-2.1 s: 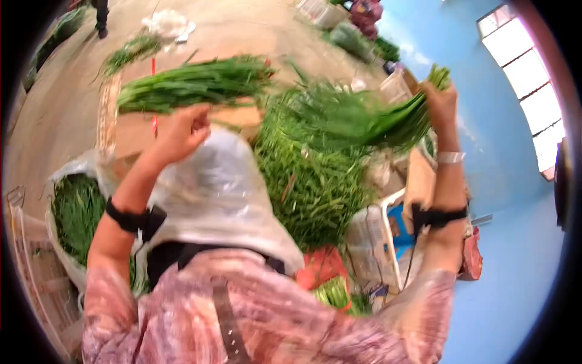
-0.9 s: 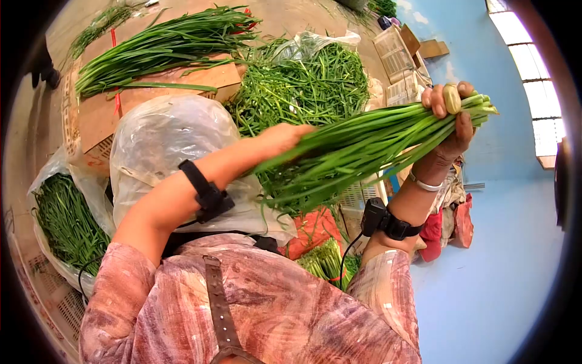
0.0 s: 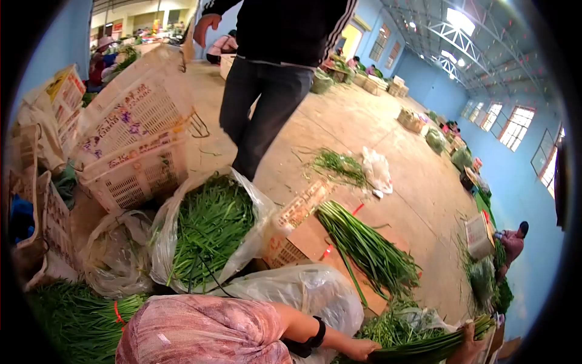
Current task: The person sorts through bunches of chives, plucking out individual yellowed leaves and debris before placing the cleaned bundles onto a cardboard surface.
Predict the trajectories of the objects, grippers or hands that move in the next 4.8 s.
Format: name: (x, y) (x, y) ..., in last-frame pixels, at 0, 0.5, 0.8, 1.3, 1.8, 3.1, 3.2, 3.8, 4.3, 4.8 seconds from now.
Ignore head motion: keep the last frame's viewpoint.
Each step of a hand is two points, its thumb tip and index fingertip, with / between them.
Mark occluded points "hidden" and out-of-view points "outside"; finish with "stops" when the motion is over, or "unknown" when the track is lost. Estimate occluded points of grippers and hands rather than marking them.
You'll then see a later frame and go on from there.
bunch of green chives: (432, 347) (429, 346) (400, 326) (371, 327) (361, 333) (351, 308) (350, 301) (376, 215) (359, 226) (358, 231)
left hand: (365, 363)/(381, 351) (420, 335)/(443, 287) (411, 333)/(427, 305) (387, 317)/(391, 318) (378, 315)/(384, 315) (360, 290)/(365, 286) (359, 281)/(362, 278) (366, 194)/(370, 201) (365, 199)/(364, 187) (357, 214)/(353, 214)
right hand: (469, 324)/(472, 322) (455, 306)/(462, 298) (426, 292)/(430, 290) (384, 281)/(398, 262) (383, 272)/(384, 264) (363, 289)/(378, 279) (335, 309)/(369, 288) (386, 223)/(384, 209) (362, 227)/(361, 217) (354, 241)/(363, 211)

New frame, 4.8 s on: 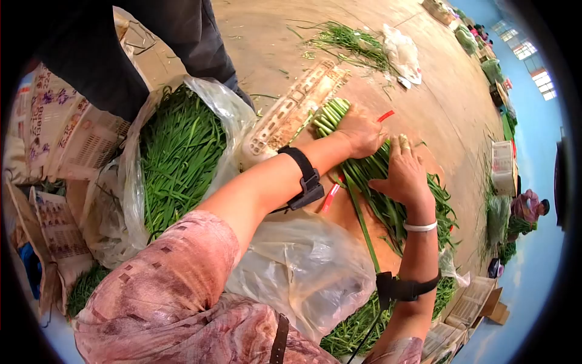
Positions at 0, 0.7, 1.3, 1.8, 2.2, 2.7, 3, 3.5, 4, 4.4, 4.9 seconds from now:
large clear plastic bag of chives: (182, 153) (182, 153) (185, 160) (187, 173) (183, 176) stops
left hand: (384, 132)/(376, 128) (331, 132)/(339, 101) (133, 192)/(127, 184) (142, 236)/(134, 222) (115, 209)/(112, 200) (125, 217)/(121, 208) (150, 220)/(131, 203) (162, 233)/(141, 211) (151, 231)/(149, 213) (147, 237)/(149, 209) (141, 224)/(136, 209)
right hand: (375, 184)/(395, 133) (366, 169)/(389, 117) (311, 170)/(315, 136) (187, 232)/(177, 217) (188, 246)/(181, 231) (192, 251)/(190, 235) (196, 252)/(197, 239) (194, 246)/(195, 235) (196, 245)/(198, 235) (199, 244)/(196, 237) (194, 244)/(198, 235)

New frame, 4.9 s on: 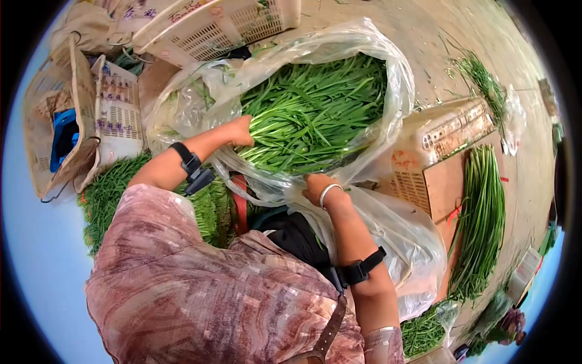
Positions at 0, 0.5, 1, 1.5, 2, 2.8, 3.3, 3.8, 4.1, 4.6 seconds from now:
bunch of green chives: (298, 116) (295, 112) (292, 105) (289, 111) (287, 115) (307, 101) (496, 227) outside outside outside
large clear plastic bag of chives: (314, 113) (327, 107) stops
left hand: (249, 141)/(248, 122) (251, 136)/(252, 119) (278, 120)/(274, 116) (281, 146)/(274, 119) (265, 150)/(264, 126) (298, 161)/(271, 118) (294, 156)/(276, 117) (338, 175)/(352, 141) (407, 360)/(454, 341) outside
right hand: (304, 190)/(309, 182) (299, 160)/(305, 135) (264, 133)/(269, 84) (263, 126)/(264, 115) (264, 135)/(261, 124) (320, 90)/(325, 80) unknown

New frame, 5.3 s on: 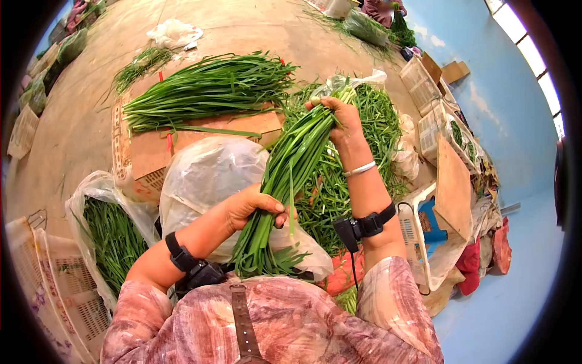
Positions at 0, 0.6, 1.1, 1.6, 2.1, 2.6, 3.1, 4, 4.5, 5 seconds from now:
bunch of green chives: (286, 173) (292, 160) (268, 165) (237, 182) stops
left hand: (279, 206)/(296, 192) (294, 195)/(301, 185) (243, 210)/(251, 193) (207, 210)/(221, 206) (214, 207)/(224, 211) (209, 203)/(224, 213) (211, 206)/(226, 214) (210, 205)/(227, 211) (206, 202)/(222, 220) (211, 204)/(224, 216)
right hand: (322, 95)/(317, 95) (327, 82)/(324, 83) (342, 145)/(335, 136) (302, 175)/(297, 171) (337, 167)/(335, 169) (316, 153)/(323, 141) (315, 135)/(311, 131) (333, 151)/(347, 142) (330, 140)/(330, 137) (278, 158)/(281, 154)

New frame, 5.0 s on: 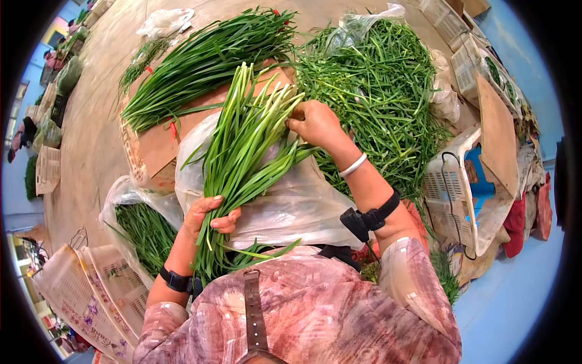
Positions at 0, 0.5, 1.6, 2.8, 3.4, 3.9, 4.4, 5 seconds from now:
bunch of green chives: (239, 162) (243, 161) (245, 164) (245, 173) (244, 171) (244, 178) (232, 169) (245, 169)
left hand: (216, 193)/(235, 202) (217, 192)/(232, 204) (230, 205)/(242, 189) (233, 213)/(246, 192) (243, 218)/(249, 196) (234, 229)/(240, 207) (219, 221)/(217, 199) (211, 193)/(225, 197)
right hand: (289, 121)/(293, 115) (356, 96)/(367, 93) (353, 175)/(349, 171) (422, 105)/(417, 100) (279, 111)/(283, 92) (341, 96)/(339, 98) (299, 112)/(295, 98) (344, 108)/(346, 105)

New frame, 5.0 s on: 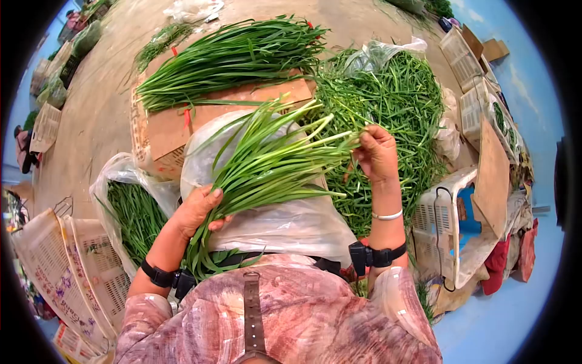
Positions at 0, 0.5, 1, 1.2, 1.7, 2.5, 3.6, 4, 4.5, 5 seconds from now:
bunch of green chives: (259, 171) (261, 175) (251, 178) (252, 179) (255, 180) (261, 182) (261, 184) (265, 185) (264, 184) (246, 175)
left hand: (223, 188)/(233, 194) (237, 198)/(238, 199) (225, 193)/(229, 194) (233, 197)/(233, 197) (239, 208)/(237, 191) (245, 217)/(232, 176) (245, 219)/(239, 177) (246, 219)/(240, 178) (244, 218)/(240, 181) (227, 216)/(231, 190)
right hand: (363, 132)/(365, 130) (366, 125)/(369, 119) (327, 149)/(327, 142) (353, 132)/(355, 132) (271, 110)/(274, 99) (293, 118)/(283, 107) (309, 90)/(313, 89) (301, 136)/(294, 125) (384, 121)/(402, 112) (302, 87)/(304, 72)

